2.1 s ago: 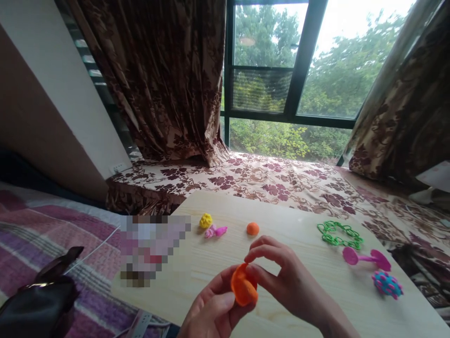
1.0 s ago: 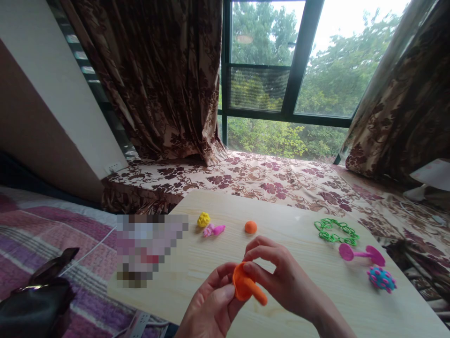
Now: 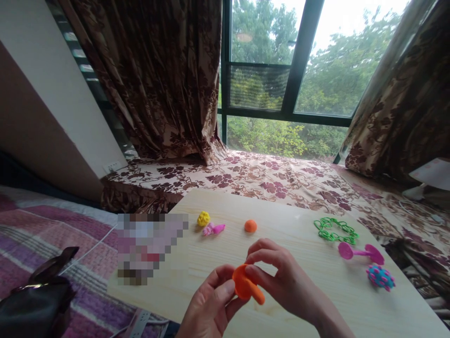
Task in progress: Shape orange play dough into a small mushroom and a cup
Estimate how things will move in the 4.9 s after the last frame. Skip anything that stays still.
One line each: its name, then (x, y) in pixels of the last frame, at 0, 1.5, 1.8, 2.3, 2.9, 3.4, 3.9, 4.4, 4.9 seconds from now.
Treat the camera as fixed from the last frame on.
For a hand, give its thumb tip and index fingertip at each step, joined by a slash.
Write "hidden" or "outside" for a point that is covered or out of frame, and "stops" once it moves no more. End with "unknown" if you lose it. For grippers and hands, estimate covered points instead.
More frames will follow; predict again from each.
orange play dough mushroom: (246, 284) (242, 289) (239, 281) (242, 284) (244, 282) (230, 264) (230, 267) (228, 267) (237, 261)
left hand: (235, 277)/(234, 270) (240, 281)/(237, 274) (235, 276)/(232, 268) (236, 277)/(238, 271) (238, 276)/(238, 268) (227, 259)/(229, 258) (224, 271)/(226, 260) (226, 269)/(228, 264) (235, 261)/(242, 256)
right hand: (251, 270)/(247, 275) (249, 266)/(242, 275) (250, 267)/(244, 272) (245, 268)/(239, 266) (245, 269)/(241, 276) (277, 271)/(268, 268) (283, 281)/(273, 278) (282, 281)/(272, 280) (270, 275)/(263, 261)

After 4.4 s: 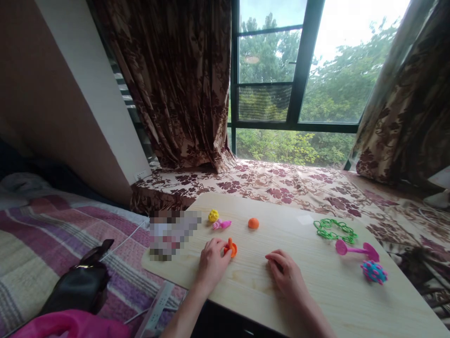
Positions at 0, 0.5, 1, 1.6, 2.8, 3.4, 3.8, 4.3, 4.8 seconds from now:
orange play dough mushroom: (231, 249) (236, 239) (240, 245) (243, 237) (248, 250) (251, 246) stops
left hand: (229, 250)/(231, 247) (234, 238)/(240, 237) (241, 240)/(249, 240) (242, 237)/(245, 235) (248, 242)/(248, 242) (249, 240)/(252, 239) (248, 240)/(251, 240) (250, 241)/(255, 239) (248, 242)/(254, 236)
right hand: (272, 259)/(266, 260) (261, 251)/(257, 241) (245, 249)/(245, 249) (256, 236)/(252, 233) (252, 241)/(244, 240) (254, 238)/(248, 238) (256, 237)/(248, 234) (265, 228)/(251, 231) (263, 229)/(249, 232)

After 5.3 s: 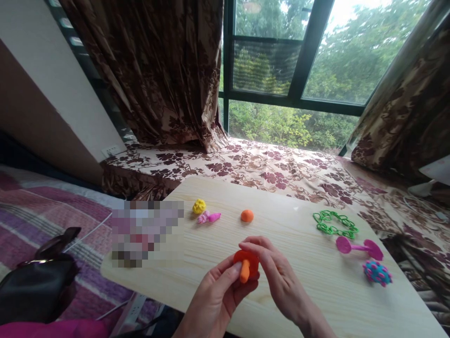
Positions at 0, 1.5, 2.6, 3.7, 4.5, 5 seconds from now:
orange play dough mushroom: (246, 266) (242, 261) (231, 245) (224, 243) stops
left hand: (243, 263)/(250, 252) (236, 259)/(241, 247) (226, 239)/(228, 235) (209, 247)/(217, 241) (215, 247)/(221, 239) (218, 255)/(226, 242)
right hand: (261, 251)/(241, 245) (265, 252)/(246, 244) (278, 255)/(268, 247) (225, 243)/(224, 246) (230, 246)/(226, 242) (240, 253)/(225, 247)

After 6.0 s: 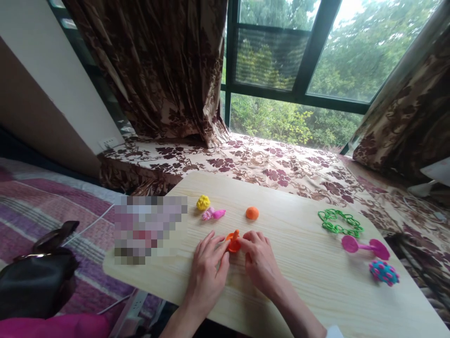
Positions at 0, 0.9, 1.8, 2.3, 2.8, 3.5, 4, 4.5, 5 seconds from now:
orange play dough mushroom: (233, 242) (230, 241) (228, 238) (239, 254) (241, 256) (240, 261) stops
left hand: (226, 254)/(234, 238) (219, 252)/(227, 239) (213, 242)/(218, 230) (229, 250)/(234, 233) (232, 252)/(234, 232) (231, 251)/(240, 238) (232, 252)/(243, 241) (229, 252)/(241, 244) (233, 256)/(238, 245)
right hand: (249, 251)/(234, 244) (232, 243)/(230, 243) (233, 241)/(232, 240) (244, 260)/(242, 258) (247, 261)/(241, 244) (245, 266)/(239, 259) (244, 269)/(241, 274) (243, 266)/(237, 269) (243, 268)/(239, 265)

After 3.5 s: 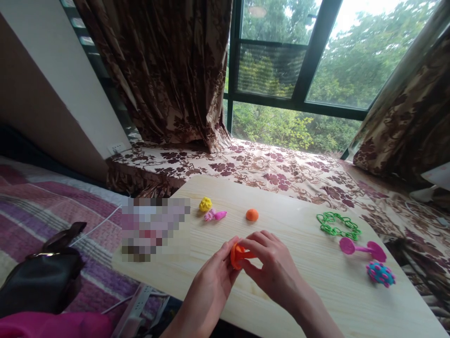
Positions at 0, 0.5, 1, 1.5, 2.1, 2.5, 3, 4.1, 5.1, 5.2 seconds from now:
orange play dough mushroom: (238, 255) (237, 257) (235, 257) (235, 256) (237, 256) (247, 265) (248, 263) (251, 263) (249, 261) (250, 257)
left hand: (230, 246)/(239, 235) (231, 247)/(241, 238) (228, 247)/(240, 240) (231, 251)/(237, 242) (235, 254)/(238, 241) (245, 259)/(247, 247) (246, 256)/(248, 250) (251, 256)/(251, 253) (245, 253)/(246, 251) (245, 253)/(246, 250)
right hand: (243, 260)/(237, 253) (242, 262)/(239, 267) (240, 259)/(236, 262) (241, 262)/(237, 259) (258, 254)/(251, 241) (255, 256)/(250, 253) (259, 250)/(250, 244) (256, 255)/(249, 259) (262, 265)/(257, 246) (263, 266)/(256, 246)

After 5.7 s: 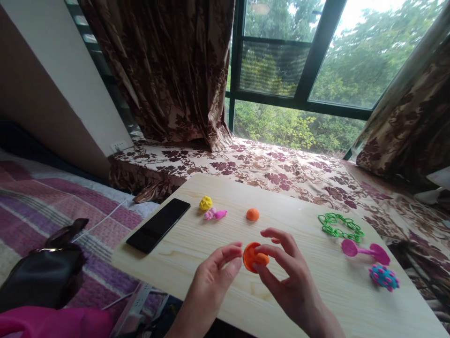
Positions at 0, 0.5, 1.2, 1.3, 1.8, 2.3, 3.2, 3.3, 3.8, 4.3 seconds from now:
orange play dough mushroom: (255, 257) (256, 257) (247, 270) (246, 270) (253, 279) (269, 302) (276, 323) (280, 321) (281, 323) (282, 327)
left hand: (237, 255)/(239, 248) (184, 234)/(175, 219) (238, 257)/(253, 246) (237, 256)/(253, 245) (242, 267)/(256, 253) (255, 287)/(264, 279) (274, 309)/(278, 297) (275, 310)/(281, 302) (279, 314)/(283, 306) (282, 318)/(289, 313)
right hand: (263, 264)/(256, 255) (262, 264)/(257, 254) (252, 276)/(243, 270) (252, 274)/(242, 274) (258, 281)/(251, 277) (273, 309)/(268, 302) (278, 322)/(275, 321) (281, 325)/(277, 327) (282, 328)/(282, 322) (287, 330)/(282, 319)

